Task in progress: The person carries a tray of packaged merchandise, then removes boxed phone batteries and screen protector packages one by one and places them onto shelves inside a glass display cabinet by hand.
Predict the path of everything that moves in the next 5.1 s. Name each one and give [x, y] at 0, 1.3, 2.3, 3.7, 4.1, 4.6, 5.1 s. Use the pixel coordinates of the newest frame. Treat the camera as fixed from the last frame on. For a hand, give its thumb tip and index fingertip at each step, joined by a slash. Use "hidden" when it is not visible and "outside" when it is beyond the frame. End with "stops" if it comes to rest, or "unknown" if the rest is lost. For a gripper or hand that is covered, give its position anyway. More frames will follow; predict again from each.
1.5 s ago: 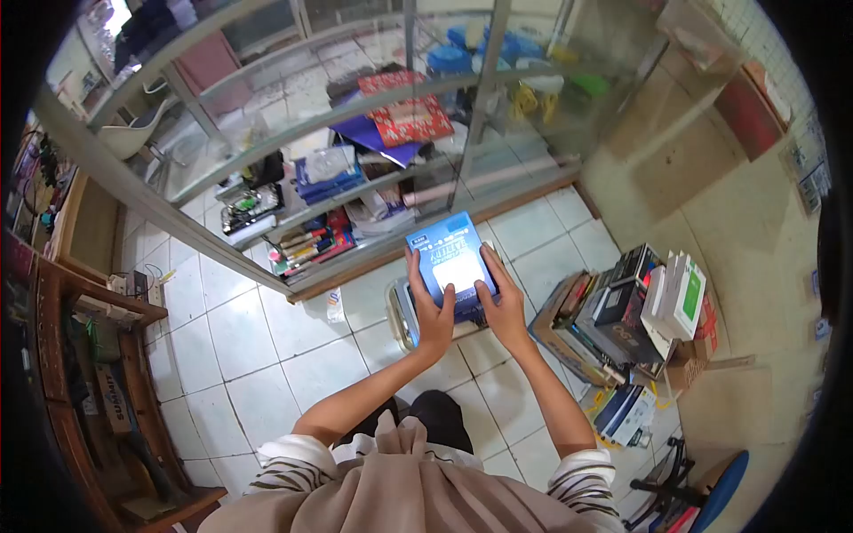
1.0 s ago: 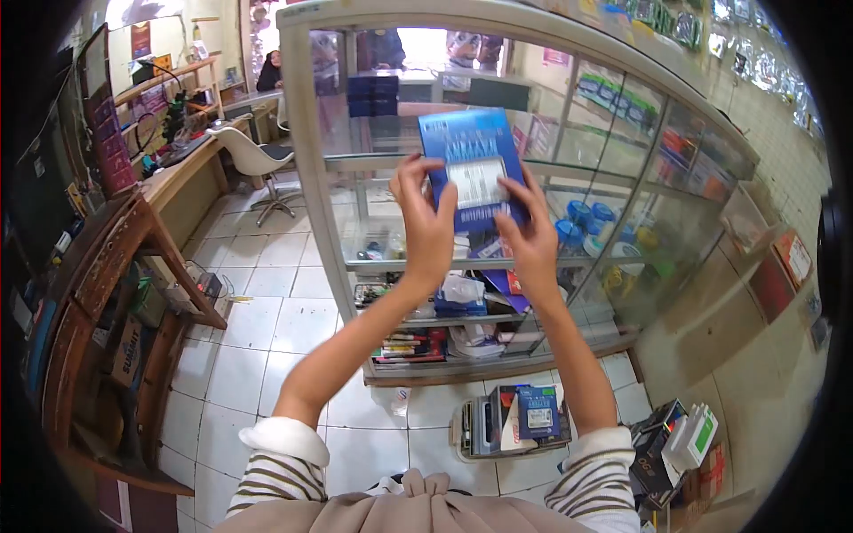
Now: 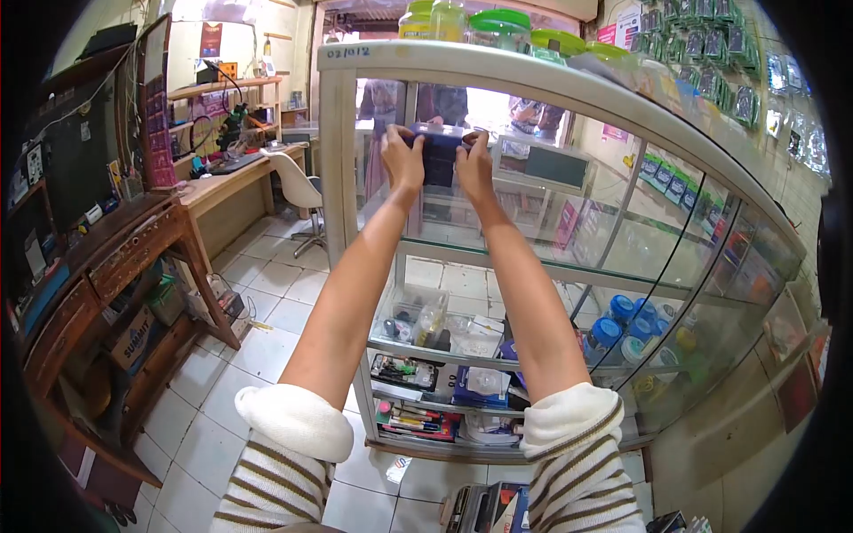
blue battery box with green sticker: [532, 515] [532, 515] [547, 507] [436, 130] [427, 128] [439, 127] [437, 128]
left hand: [418, 138]/[404, 131] [459, 143]/[432, 125] [531, 513]/[525, 491] [425, 125]/[408, 123] [430, 143]/[413, 128] [433, 148]/[438, 122] [433, 160]/[443, 123]
right hand: [460, 148]/[469, 135] [490, 141]/[487, 125] [547, 522]/[560, 507] [452, 136]/[465, 121] [453, 138]/[451, 122] [458, 144]/[464, 119] [454, 152]/[469, 128]

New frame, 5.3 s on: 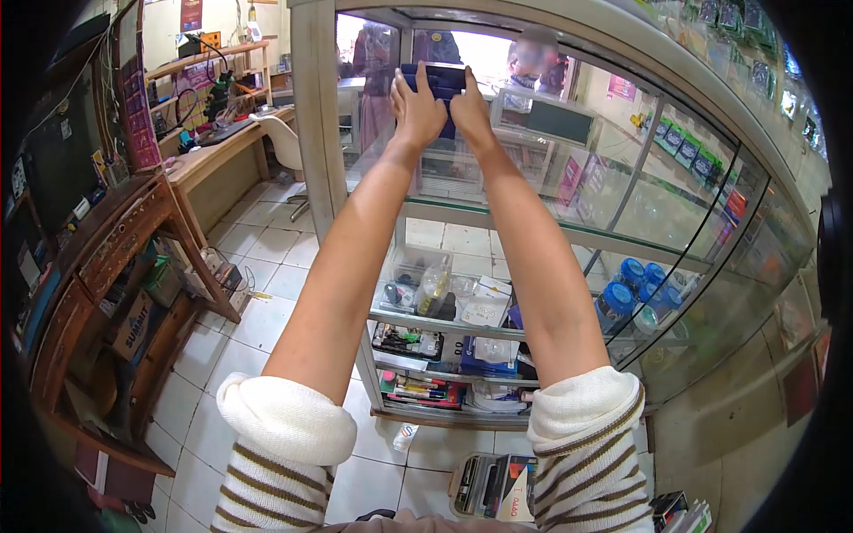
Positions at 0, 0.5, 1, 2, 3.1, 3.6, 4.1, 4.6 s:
black Original box labeled Oppo: [513, 489] [513, 489] [513, 489] [522, 488] [657, 392] [558, 199] [520, 145] [493, 116]
left hand: [435, 100]/[417, 60] [436, 97]/[407, 61] [438, 104]/[391, 73] [518, 466]/[513, 445] [621, 233]/[594, 131] [518, 107]/[517, 90] [505, 126]/[491, 93] [472, 132]/[478, 93]
right hand: [456, 99]/[473, 67] [449, 106]/[468, 69] [446, 112]/[467, 85] [508, 506]/[525, 487] [599, 445]/[616, 440] [561, 241]/[566, 179] [516, 148]/[548, 108] [510, 127]/[512, 92]

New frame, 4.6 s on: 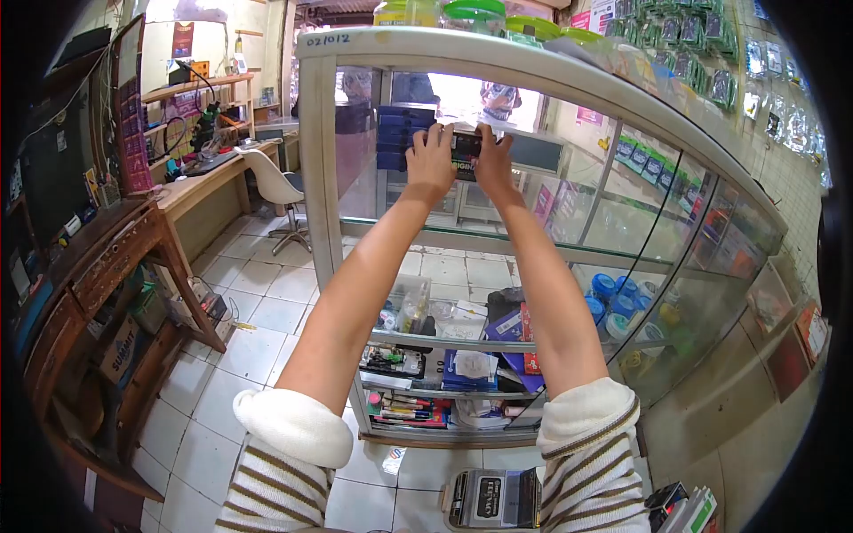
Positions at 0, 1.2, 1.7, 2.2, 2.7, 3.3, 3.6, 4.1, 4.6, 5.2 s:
black OG Plus box labeled Realme: [544, 496] [544, 496] [541, 492] [562, 468] [566, 302] [544, 201] [533, 170] [497, 123] [472, 103] [468, 102]
left hand: [445, 166]/[449, 131] [495, 210]/[488, 169] [527, 486]/[530, 463] [545, 483]/[544, 452] [562, 388]/[571, 320] [532, 232]/[492, 167] [518, 205]/[487, 145] [486, 136]/[459, 93] [458, 127]/[457, 95] [461, 161]/[448, 120]
right hand: [478, 159]/[479, 128] [518, 240]/[521, 202] [534, 502]/[565, 477] [548, 497]/[578, 470] [574, 347]/[620, 293] [564, 216]/[585, 177] [542, 205]/[578, 163] [509, 136]/[539, 109] [484, 119]/[496, 95] [482, 142]/[485, 122]

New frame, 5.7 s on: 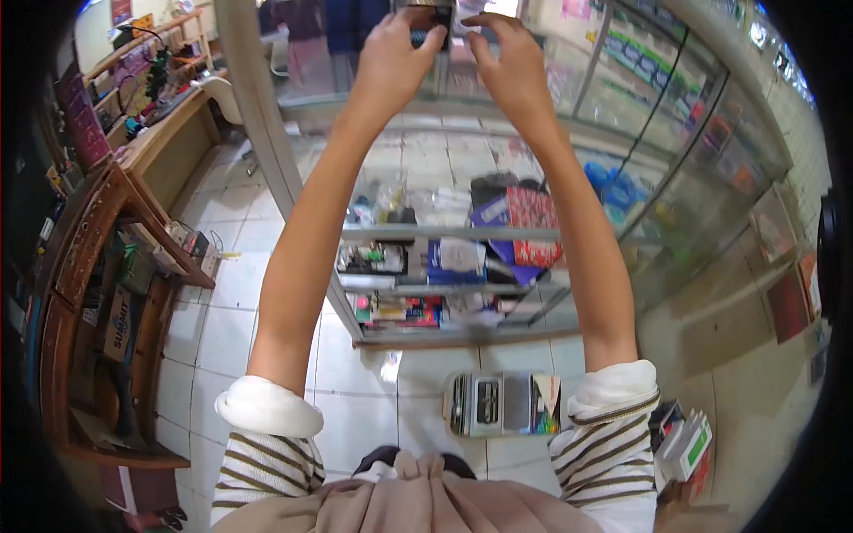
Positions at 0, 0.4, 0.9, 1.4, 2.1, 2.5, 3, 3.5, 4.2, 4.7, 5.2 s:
silver box with black label: [486, 404] [486, 404] [485, 402] [499, 381] [535, 82] [498, 66] [480, 53] [467, 43] hidden hidden hidden
left hand: [442, 30]/[424, 14] [498, 319]/[502, 312] [473, 384]/[477, 367] [480, 361]/[482, 337] [522, 52]/[510, 21] [486, 47]/[490, 50] [478, 64]/[478, 49] [475, 68]/[462, 52] [502, 193]/[506, 155] [473, 398]/[466, 377] [477, 395]/[468, 374]
right hand: [472, 36]/[470, 21] [534, 329]/[536, 318] [485, 440]/[483, 406] [505, 427]/[492, 410] [552, 157]/[535, 109] [520, 96]/[502, 60] [492, 64]/[498, 47] [488, 50]/[473, 42] [553, 225]/[550, 203] [476, 436]/[480, 410] [490, 429]/[487, 408]

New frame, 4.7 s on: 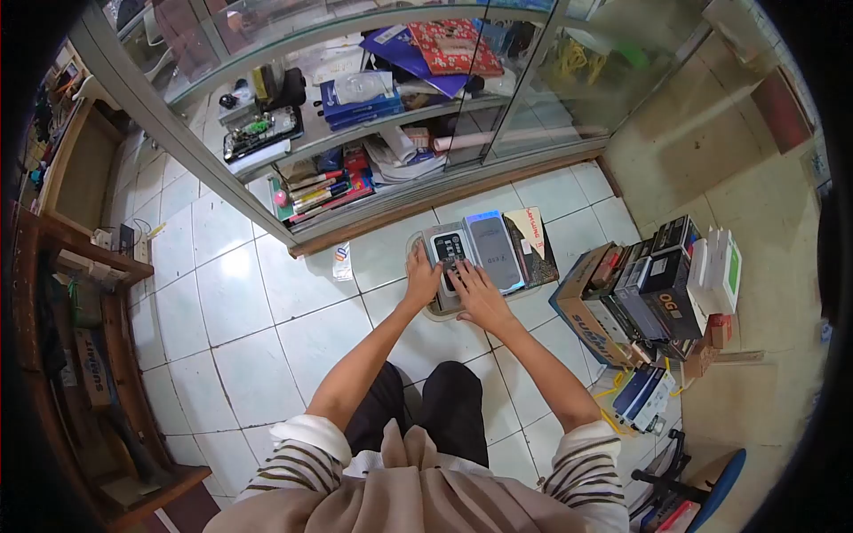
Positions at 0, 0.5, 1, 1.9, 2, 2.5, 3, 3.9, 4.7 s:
silver box with black label: [450, 261] [453, 245] hidden hidden hidden outside hidden hidden hidden
right hand: [460, 309]/[453, 272] [471, 291]/[456, 260] unknown

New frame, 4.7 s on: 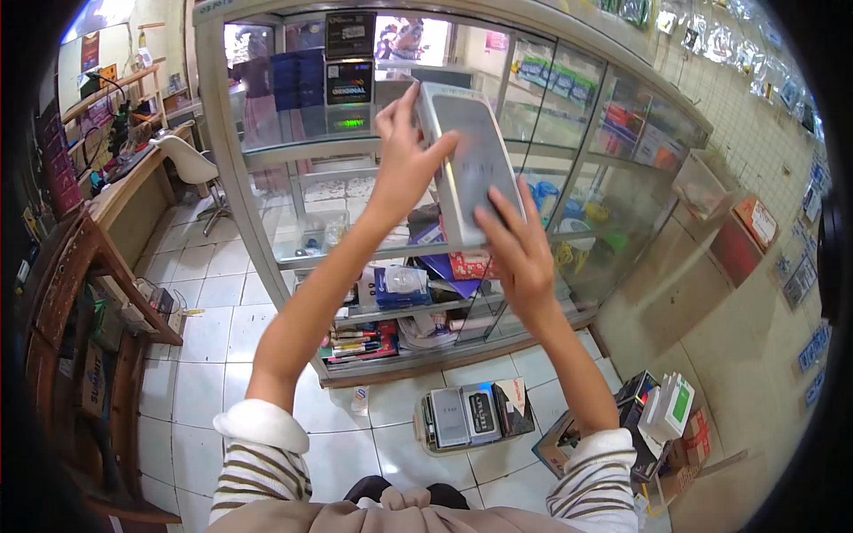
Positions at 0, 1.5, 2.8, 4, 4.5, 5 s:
silver box with gray phone picture: [471, 164] [429, 96] hidden hidden hidden hidden
silver box with black label: [481, 412] [481, 412] [480, 407] [476, 134] [408, 74] [399, 72]
left hand: [446, 127]/[414, 87] [437, 117]/[431, 95] [474, 425]/[469, 400] [444, 151]/[443, 128] [393, 67]/[390, 65] [384, 85]/[381, 63]
right hand: [490, 239]/[477, 216] [432, 97]/[430, 90] [483, 435]/[478, 412] [495, 199]/[506, 146] [415, 87]/[423, 66] [416, 78]/[429, 64]

